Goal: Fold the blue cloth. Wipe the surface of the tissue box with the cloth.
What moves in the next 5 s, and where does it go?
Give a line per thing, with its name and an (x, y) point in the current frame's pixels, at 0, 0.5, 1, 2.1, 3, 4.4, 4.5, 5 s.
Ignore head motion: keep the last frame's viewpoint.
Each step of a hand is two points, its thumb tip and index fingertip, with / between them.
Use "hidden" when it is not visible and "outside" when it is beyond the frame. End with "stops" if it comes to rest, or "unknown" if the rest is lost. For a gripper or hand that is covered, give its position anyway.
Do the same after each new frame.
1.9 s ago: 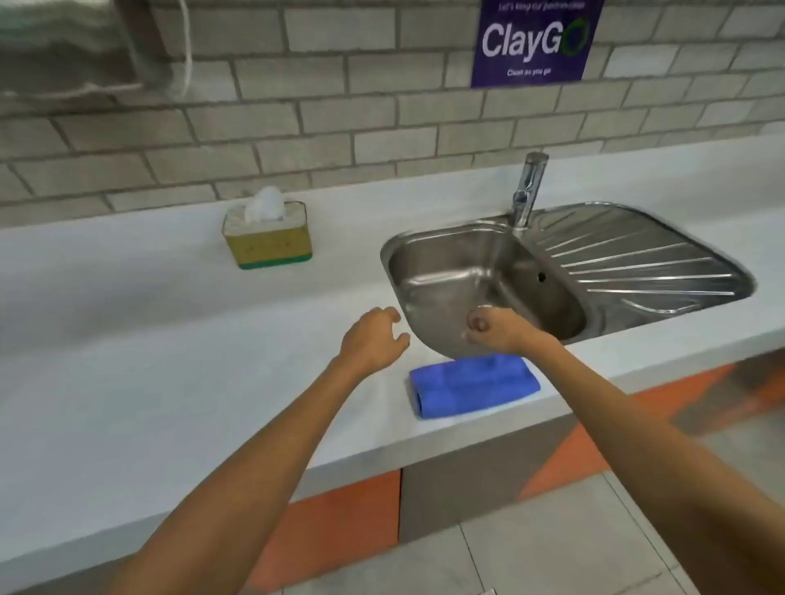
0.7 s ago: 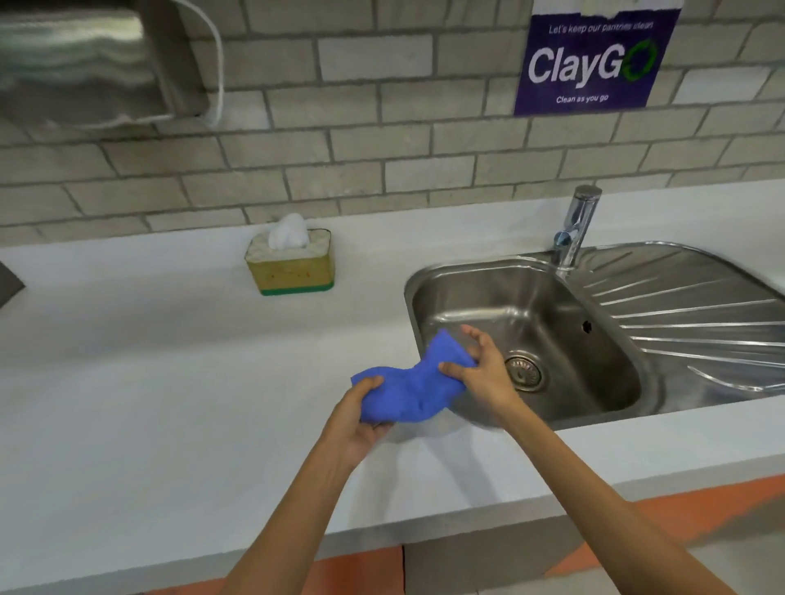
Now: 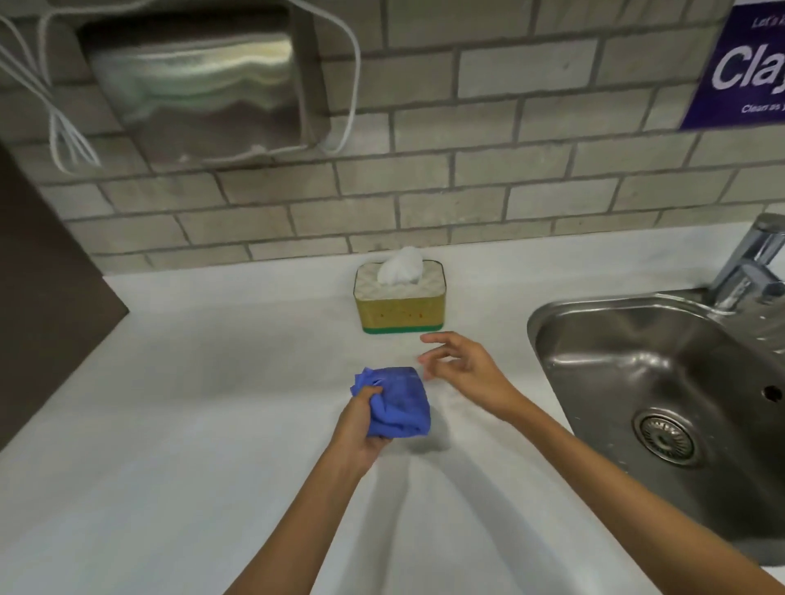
blue cloth: (395, 401) (328, 322) (339, 300) (338, 417) (362, 348) (430, 343) (407, 350) (389, 350)
yellow and green tissue box: (400, 297) (400, 297) (400, 294) (422, 394) (425, 356) (414, 351) stops
left hand: (380, 378)/(394, 371) (327, 312)/(320, 316) (344, 298)/(334, 300) (343, 401)/(326, 401) (367, 362)/(357, 344) (446, 351)/(420, 325) (420, 354)/(393, 330) (400, 352)/(372, 328)
right hand: (427, 366)/(421, 340) (441, 311)/(462, 273) (427, 311)/(440, 261) (464, 425)/(461, 343) (447, 329)/(438, 342) (437, 323)/(444, 341) (439, 326)/(450, 339) (439, 325)/(442, 339)

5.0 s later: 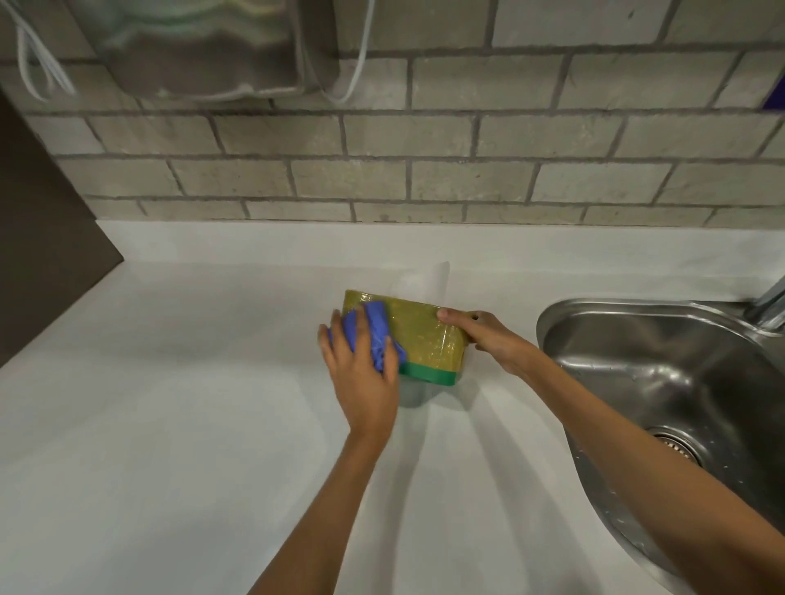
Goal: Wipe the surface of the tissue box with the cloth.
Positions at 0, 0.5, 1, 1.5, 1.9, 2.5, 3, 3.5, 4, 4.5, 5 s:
blue cloth: (373, 334) (370, 332) (355, 324) (401, 353) (390, 386) (368, 368) (402, 458) (372, 412) (356, 361) (352, 397) (353, 370)
yellow and green tissue box: (406, 336) (405, 334) (404, 333) (420, 333) (427, 348) (433, 363) (432, 360) (422, 357) (437, 360) (436, 361) (433, 347)
left hand: (387, 336)/(359, 307) (382, 334)/(359, 308) (365, 327)/(338, 303) (405, 354)/(384, 324) (377, 364)/(383, 362) (363, 349)/(370, 349) (390, 427)/(400, 433) (365, 383)/(374, 383) (358, 330)/(357, 340) (345, 375)/(353, 377) (346, 348)/(354, 346)
right hand: (434, 311)/(437, 328) (432, 309)/(435, 326) (428, 315)/(435, 328) (420, 333)/(460, 307) (411, 390)/(490, 321) (473, 414)/(476, 377) (463, 280)/(459, 279) (476, 290)/(463, 300) (500, 357)/(487, 354) (484, 404)/(490, 308) (470, 350)/(477, 314)

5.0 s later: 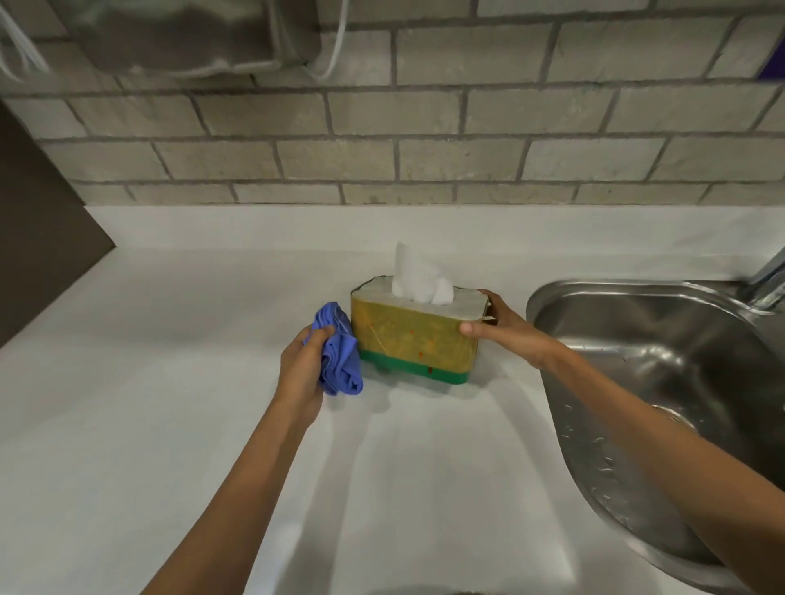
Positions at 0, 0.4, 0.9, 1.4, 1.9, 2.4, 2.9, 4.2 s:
blue cloth: (339, 351) (362, 315) (378, 307) (387, 306) (416, 308) (415, 319) (455, 330) (413, 378)
left hand: (332, 330)/(339, 327) (358, 298)/(345, 287) (395, 314)/(374, 283) (396, 320)/(386, 286) (432, 324)/(423, 287) (433, 338)/(420, 296) (464, 356)/(466, 309) (405, 362)/(397, 346)
right hand: (454, 330)/(464, 295) (450, 303)/(465, 298) (466, 290)/(455, 307) (461, 286)/(457, 312) (463, 281)/(458, 318) (462, 277)/(457, 324) (463, 284)/(458, 319) (418, 362)/(482, 306)

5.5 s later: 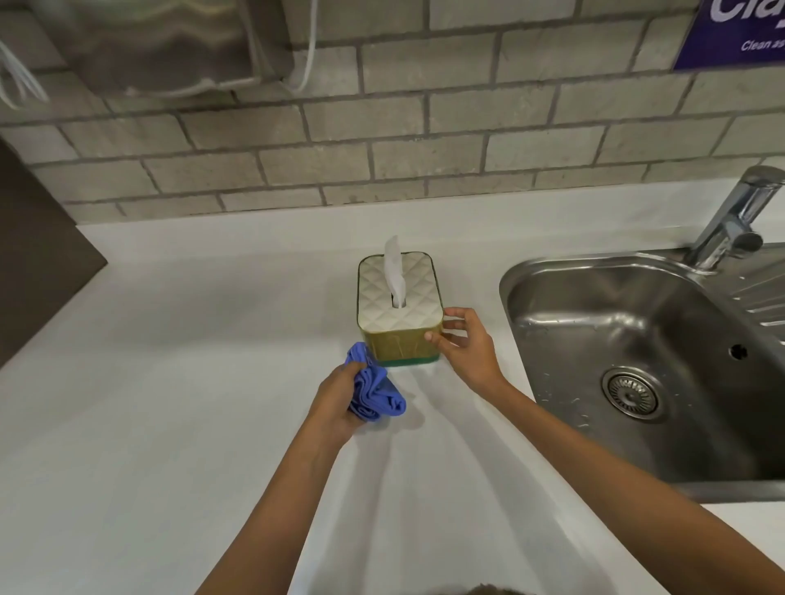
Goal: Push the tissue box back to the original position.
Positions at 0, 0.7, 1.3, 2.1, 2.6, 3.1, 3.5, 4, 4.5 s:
blue cloth: (374, 386) (424, 428) (532, 439) (611, 512) (611, 512) (611, 512) hidden hidden hidden
yellow and green tissue box: (400, 308) (399, 309) (399, 309) (399, 309) (399, 309) (389, 298) (372, 266) (367, 240) (369, 240)
left hand: (368, 369)/(374, 370) (391, 393)/(447, 413) (492, 447)/(496, 442) (536, 448)/(511, 434) (397, 350)/(405, 353) (360, 313)/(376, 328) (317, 245)/(340, 261) (314, 203)/(337, 222) (317, 205)/(335, 222)
right hand: (426, 332)/(443, 313) (441, 443)/(435, 424) (644, 457)/(644, 461) (689, 438)/(690, 425) (486, 260)/(479, 265) (415, 236)/(407, 251) (424, 235)/(415, 246) (407, 229)/(408, 238) (403, 225)/(410, 237)

